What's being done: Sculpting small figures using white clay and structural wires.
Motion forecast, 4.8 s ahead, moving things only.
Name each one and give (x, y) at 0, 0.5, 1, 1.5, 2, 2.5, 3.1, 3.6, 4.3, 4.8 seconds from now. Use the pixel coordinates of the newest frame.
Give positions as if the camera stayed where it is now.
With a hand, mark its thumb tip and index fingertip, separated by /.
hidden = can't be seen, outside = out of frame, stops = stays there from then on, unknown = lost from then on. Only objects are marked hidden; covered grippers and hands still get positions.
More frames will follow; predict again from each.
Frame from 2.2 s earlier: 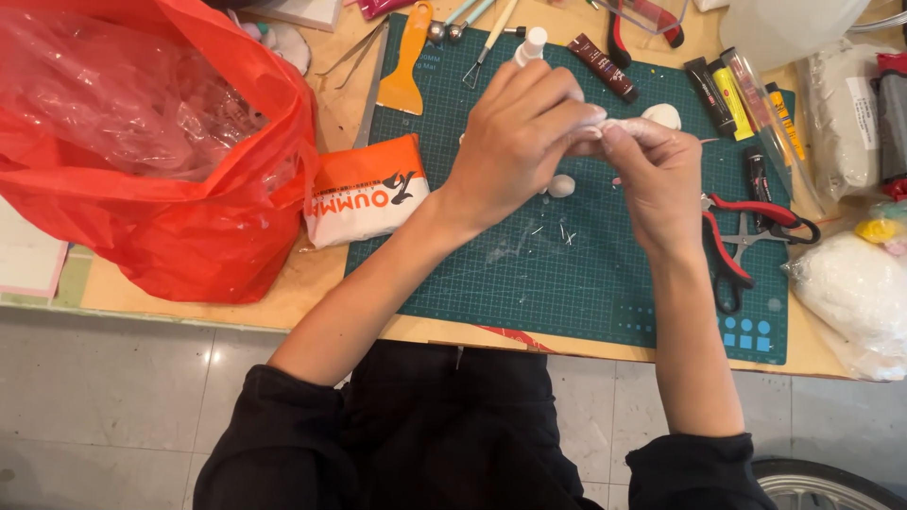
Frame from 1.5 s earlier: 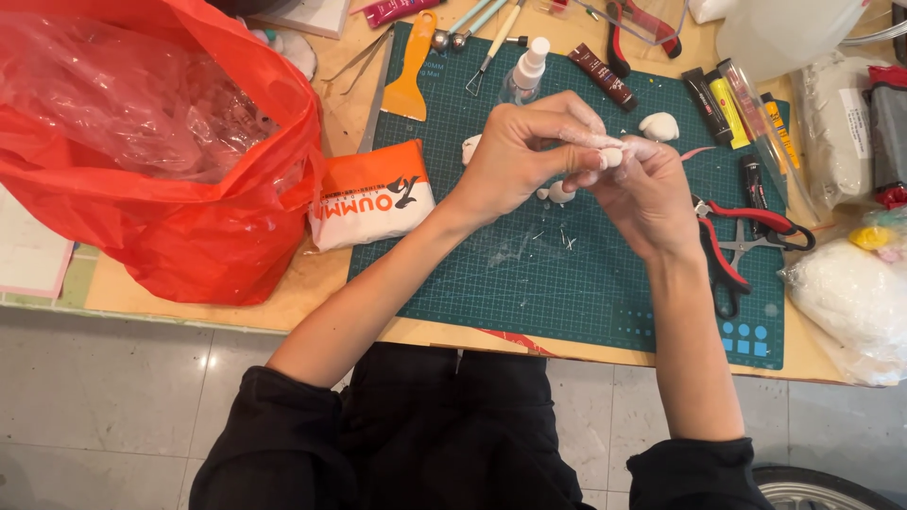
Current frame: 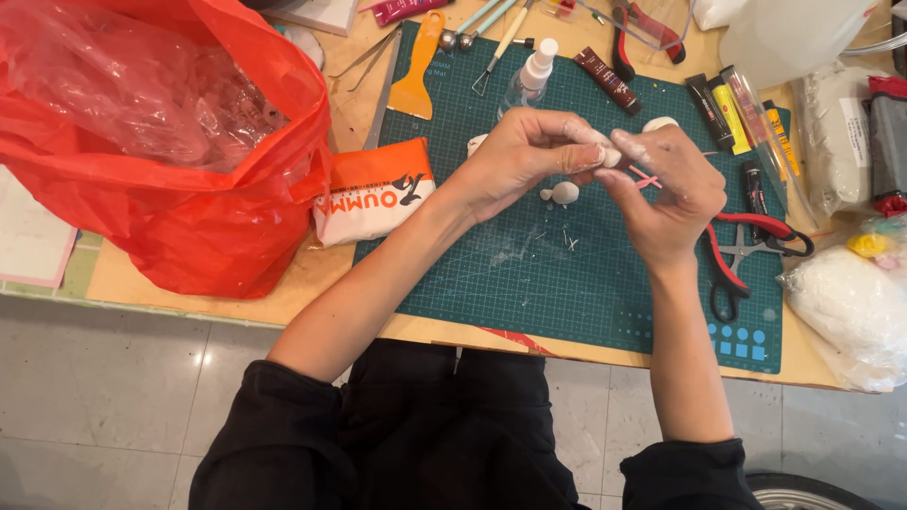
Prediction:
small white clay piece: (611, 157) (613, 158) (613, 154) (614, 157) (613, 159) (617, 164) (654, 188) (648, 193) (594, 204) (590, 201)
left hand: (593, 155)/(607, 155) (593, 153)/(609, 154) (588, 144)/(607, 149) (591, 153)/(611, 159) (593, 154)/(610, 161) (599, 158)/(614, 160) (624, 185)/(648, 181) (624, 186)/(643, 187) (567, 190)/(594, 171) (571, 188)/(587, 172)
right hand: (595, 168)/(618, 140) (624, 155)/(620, 142) (609, 166)/(620, 135) (614, 163)/(618, 141) (619, 163)/(619, 145) (610, 181)/(626, 152) (653, 195)/(651, 169) (650, 200)/(646, 177) (596, 217)/(599, 193) (591, 214)/(594, 190)

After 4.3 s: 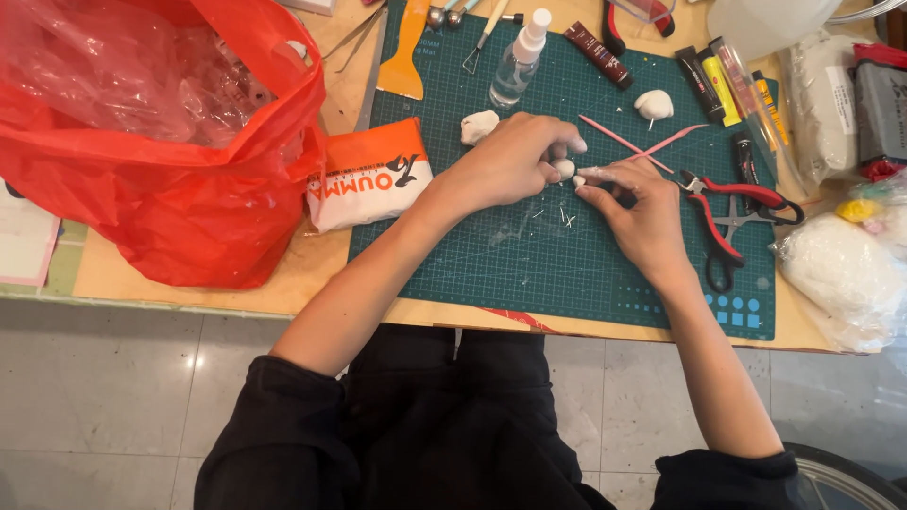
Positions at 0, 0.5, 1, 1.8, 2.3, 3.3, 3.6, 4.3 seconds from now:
left hand: (552, 168)/(577, 148) (556, 166)/(570, 150) (565, 170)/(567, 161) (566, 171)/(568, 160) (536, 166)/(562, 147) (540, 172)/(556, 162) (536, 167)/(561, 150) (552, 208)/(554, 205)

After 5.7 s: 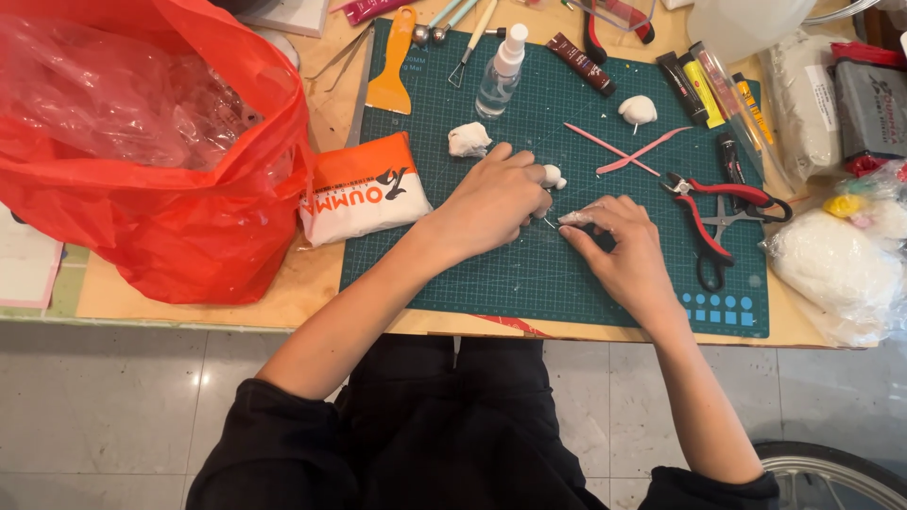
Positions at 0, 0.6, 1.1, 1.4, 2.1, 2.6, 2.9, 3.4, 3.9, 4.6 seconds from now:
small white clay piece: (561, 183) (561, 183) (561, 183) (561, 183) (561, 183) (561, 183) (561, 183) (577, 181) (587, 187) (590, 190)
short wire piece: (550, 222) (556, 203) (573, 197) (578, 194) (576, 198) (579, 196) (568, 166) (570, 177) (578, 181) (580, 186)
left hand: (517, 222)/(531, 218) (551, 203)/(545, 193) (568, 199)/(558, 189) (572, 195)/(563, 188) (567, 205)/(555, 192) (571, 205)/(558, 193) (557, 174)/(543, 163) (560, 182)/(554, 172) (568, 187)/(558, 178) (568, 195)/(563, 183)
right hand: (565, 236)/(567, 223) (556, 226)/(562, 209) (577, 207)/(581, 199) (583, 202)/(589, 196) (578, 207)/(583, 206) (582, 203)/(589, 209) (562, 211)/(579, 174) (580, 193)/(585, 175) (589, 201)/(590, 182) (591, 204)/(592, 186)

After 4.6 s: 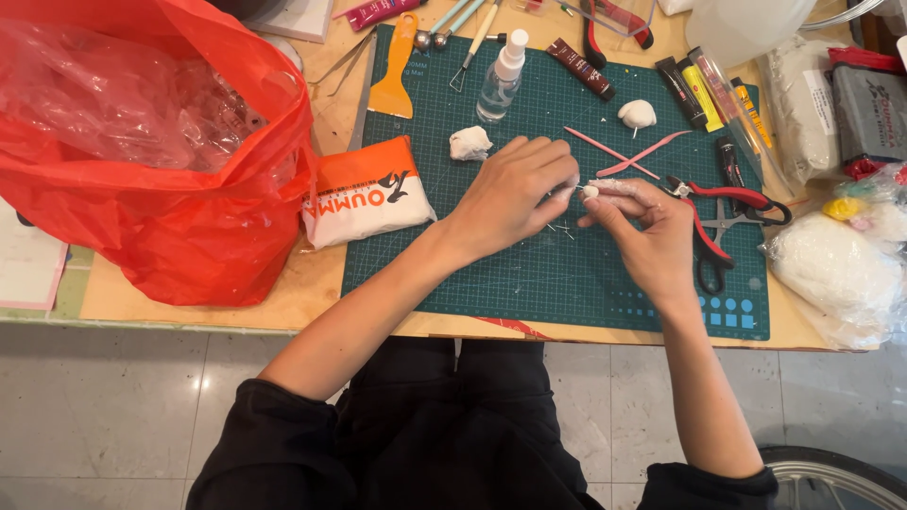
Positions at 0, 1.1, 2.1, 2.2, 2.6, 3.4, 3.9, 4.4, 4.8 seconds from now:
small white clay piece: (590, 191) (580, 195) (567, 189) stops
left hand: (568, 197)/(563, 184) (547, 197)/(560, 166) (544, 187)/(554, 167) (544, 187)/(554, 167) (544, 187)/(554, 168) (547, 188)/(554, 169) (545, 190)/(557, 167) (554, 186)/(550, 174) (555, 184)/(552, 172)
right hand: (591, 205)/(592, 188) (581, 206)/(588, 190) (567, 202)/(572, 185) (567, 202)/(572, 185) (564, 202)/(570, 185) (563, 201)/(567, 183) (580, 197)/(579, 174) (569, 196)/(571, 183) (563, 201)/(574, 187)

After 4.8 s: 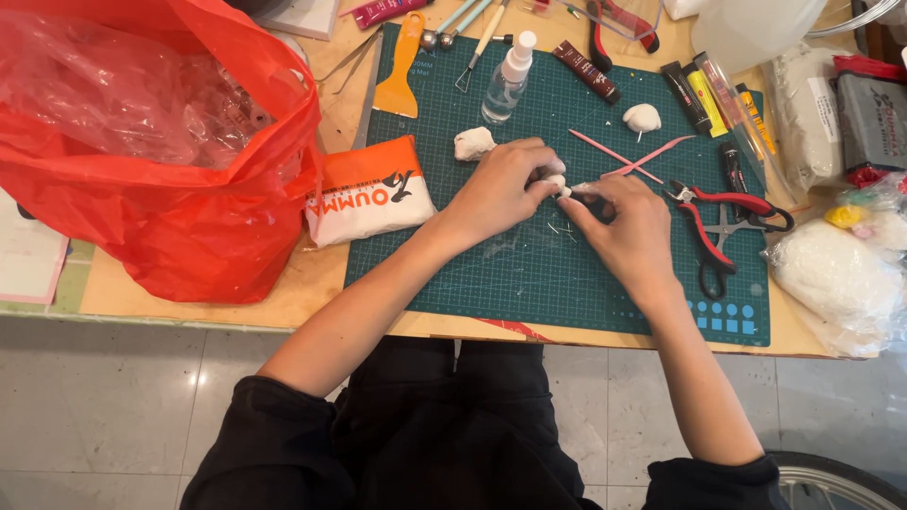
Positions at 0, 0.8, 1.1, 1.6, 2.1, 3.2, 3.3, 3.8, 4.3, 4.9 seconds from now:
small white clay piece: hidden hidden hidden hidden hidden (529, 184) (528, 183) (540, 184) (542, 188) (523, 208)
left hand: (558, 186)/(555, 174) (558, 186)/(557, 174) (556, 184)/(556, 173) (558, 185)/(556, 175) (558, 184)/(557, 174) (531, 191)/(523, 183) (527, 191)/(523, 182) (536, 194)/(539, 178) (538, 200)/(539, 180) (525, 222)/(533, 198)
right hand: (566, 203)/(577, 189) (578, 201)/(575, 184) (573, 202)/(572, 186) (572, 200)/(572, 184) (572, 200)/(572, 185) (555, 200)/(554, 165) (566, 200)/(566, 161) (570, 239)/(576, 225) (557, 241)/(563, 228) (593, 219)/(597, 209)

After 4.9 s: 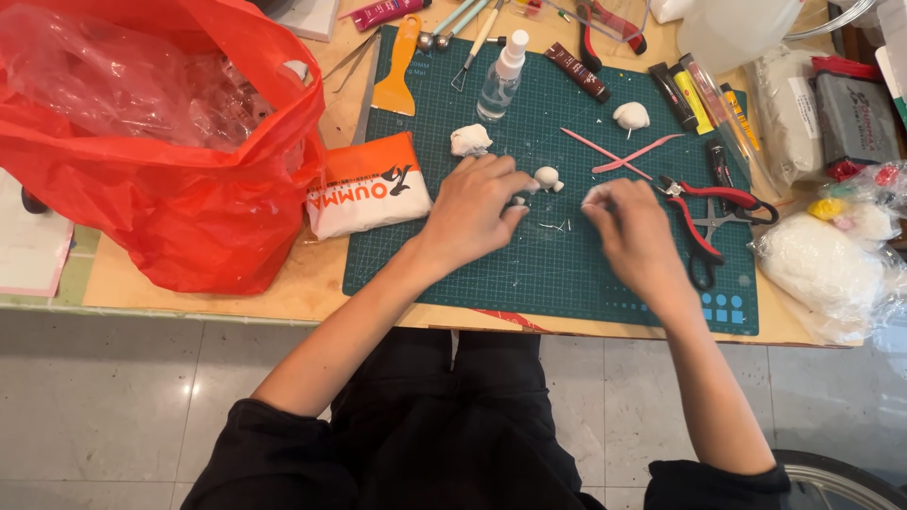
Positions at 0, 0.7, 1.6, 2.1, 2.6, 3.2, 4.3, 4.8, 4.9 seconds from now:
small white clay piece: (519, 201) hidden hidden hidden hidden hidden (528, 198) (537, 197) (537, 199)
short wire piece: (546, 225) hidden hidden (568, 217) (563, 217) (556, 215) (543, 201) stops
left hand: (521, 215)/(529, 191) (539, 225)/(542, 210) (555, 222)/(551, 217) (561, 229)/(555, 217) (555, 229)/(549, 219) (551, 228)/(541, 222) (529, 211)/(523, 194) (538, 207)/(528, 198) (538, 210)/(529, 199)
right hand: (587, 211)/(591, 202) (576, 228)/(579, 217) (570, 228)/(577, 219) (572, 228)/(582, 227) (565, 226)/(574, 226) (558, 223)/(567, 223) (554, 207)/(555, 206) (559, 202)/(559, 203) (559, 202)/(559, 203)

